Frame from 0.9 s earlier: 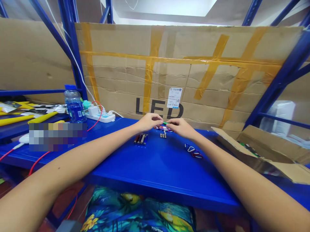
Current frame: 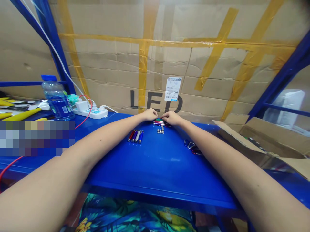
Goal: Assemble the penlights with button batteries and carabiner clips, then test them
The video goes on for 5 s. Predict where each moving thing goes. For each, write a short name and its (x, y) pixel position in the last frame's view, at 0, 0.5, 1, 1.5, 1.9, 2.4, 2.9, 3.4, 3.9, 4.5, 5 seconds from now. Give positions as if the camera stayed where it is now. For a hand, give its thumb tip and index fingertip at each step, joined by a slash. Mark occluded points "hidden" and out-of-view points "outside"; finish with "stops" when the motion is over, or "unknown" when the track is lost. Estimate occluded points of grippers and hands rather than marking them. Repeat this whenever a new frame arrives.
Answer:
blue penlight: (141, 136) (141, 136) (141, 136) (141, 136) (158, 132) (180, 125) (177, 128) (177, 130) (175, 130) (168, 141) (170, 133)
silver button battery: hidden hidden hidden hidden hidden hidden (160, 128) (160, 128) (154, 129) (151, 127) (158, 119)
left hand: (156, 118)/(158, 120) (156, 119)/(159, 120) (153, 118)/(155, 118) (141, 128)/(143, 130) (144, 131)/(144, 132) (155, 123)/(164, 126) (154, 126)/(165, 129) (152, 125)/(163, 128) (145, 126)/(156, 129) (149, 126)/(152, 129) (158, 120)/(158, 120)
right hand: (164, 119)/(161, 122) (164, 119)/(161, 120) (168, 123)/(164, 125) (144, 141)/(138, 138) (151, 146)/(151, 146) (183, 128)/(181, 124) (181, 131)/(177, 127) (180, 133)/(176, 129) (179, 134)/(175, 130) (174, 146)/(166, 141) (173, 138)/(172, 135)

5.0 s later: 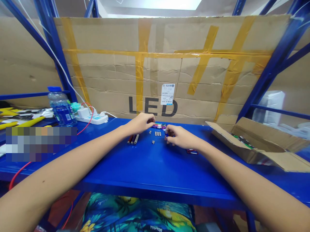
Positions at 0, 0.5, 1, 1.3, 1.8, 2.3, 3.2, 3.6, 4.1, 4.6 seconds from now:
silver button battery: (155, 122) (165, 129) hidden hidden hidden hidden hidden hidden hidden hidden
silver button battery: (150, 131) (150, 131) (150, 131) (150, 131) (151, 131) (157, 125) (165, 129) hidden hidden hidden
silver button battery: (150, 133) (150, 133) (150, 133) (150, 133) (150, 133) (150, 133) (150, 133) (150, 133) (160, 126) (164, 129)
left hand: (154, 123)/(155, 123) (165, 130)/(166, 131) (151, 127)/(154, 128) (149, 130)/(153, 132) (148, 131)/(152, 134) (157, 126)/(157, 126) (162, 129)/(165, 130) (148, 133)/(151, 134) (159, 126)/(161, 127) (163, 129)/(166, 131)

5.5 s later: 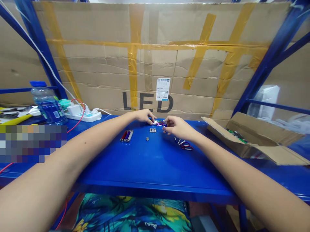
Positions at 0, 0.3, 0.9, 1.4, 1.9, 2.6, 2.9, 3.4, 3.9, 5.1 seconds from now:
blue penlight: (165, 126) (164, 127) (164, 128) (163, 128) (164, 128) (163, 129) (163, 129) (155, 124) (149, 116) (154, 126)
small metal penlight end cap: (147, 139) (147, 139) (147, 139) (147, 139) (147, 139) (147, 139) (147, 139) (147, 139) (147, 140) (158, 125)
left hand: (152, 125)/(155, 124) (154, 125)/(157, 124) (153, 127)/(156, 126) (153, 126)/(156, 125) (149, 122)/(153, 123) (142, 123)/(152, 122) (142, 122)/(151, 121) (155, 126)/(154, 125) (150, 118)/(152, 117) (154, 125)/(156, 126)
right hand: (165, 130)/(165, 127) (166, 130)/(164, 127) (165, 131)/(164, 129) (164, 132)/(164, 129) (164, 132)/(164, 129) (164, 132)/(164, 130) (164, 133)/(164, 130) (151, 130)/(154, 127) (149, 140)/(148, 143) (155, 124)/(159, 128)

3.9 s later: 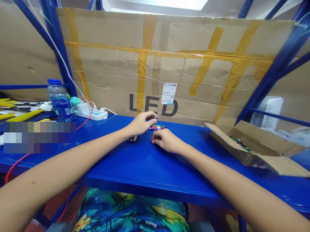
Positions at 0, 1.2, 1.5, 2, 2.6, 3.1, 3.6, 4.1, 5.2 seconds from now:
blue penlight: (155, 119) (160, 128) (160, 128) (160, 128) stops
small metal penlight end cap: (153, 141) (164, 128) stops
left hand: (156, 120)/(158, 119) (160, 127)/(162, 129) (162, 126)/(159, 134) (162, 125)/(162, 130) (163, 126)/(163, 128) (163, 130)/(163, 130) (164, 130)/(162, 134) (164, 130)/(163, 130) (164, 130)/(161, 132)
right hand: (154, 142)/(153, 144) (162, 127)/(165, 130) (165, 127)/(167, 129) (164, 124)/(168, 127) (164, 125)/(169, 128) stops

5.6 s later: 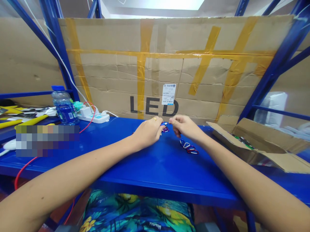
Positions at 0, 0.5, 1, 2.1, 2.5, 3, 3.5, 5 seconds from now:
metal carabiner clip: (182, 143) (179, 141) (168, 134) (167, 128) (168, 127) (170, 123) (172, 135) hidden
left hand: (163, 126)/(161, 127) (162, 126)/(159, 128) (165, 130)/(166, 129) (166, 130)/(162, 127) (164, 127)/(161, 127) (157, 123)/(157, 121) (163, 125)/(163, 124) (150, 106)/(160, 117)
right hand: (168, 119)/(173, 126) (178, 141)/(183, 141) (168, 133)/(168, 137) (168, 126)/(171, 128) (169, 127)/(171, 130) (173, 123)/(173, 126) (165, 128)/(165, 134) (166, 128)/(166, 130)

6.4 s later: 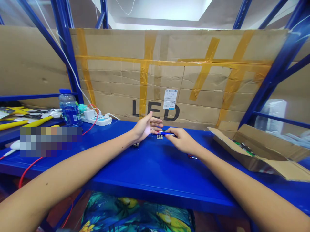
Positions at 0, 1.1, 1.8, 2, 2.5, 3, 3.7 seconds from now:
blue penlight: (165, 133) (169, 133) (168, 134) (167, 133) (171, 132) (164, 129) (159, 127)
left hand: (152, 110)/(162, 122) (155, 111)/(163, 123) (156, 113)/(164, 125) (156, 113)/(164, 124) (154, 111)/(164, 123) (165, 129)/(164, 128) (155, 127)/(158, 126)
right hand: (165, 135)/(165, 139) (168, 135)/(166, 138) (168, 136)/(167, 139) (168, 135)/(166, 138) (168, 132)/(168, 136) (164, 130)/(162, 131) (165, 128)/(159, 129)

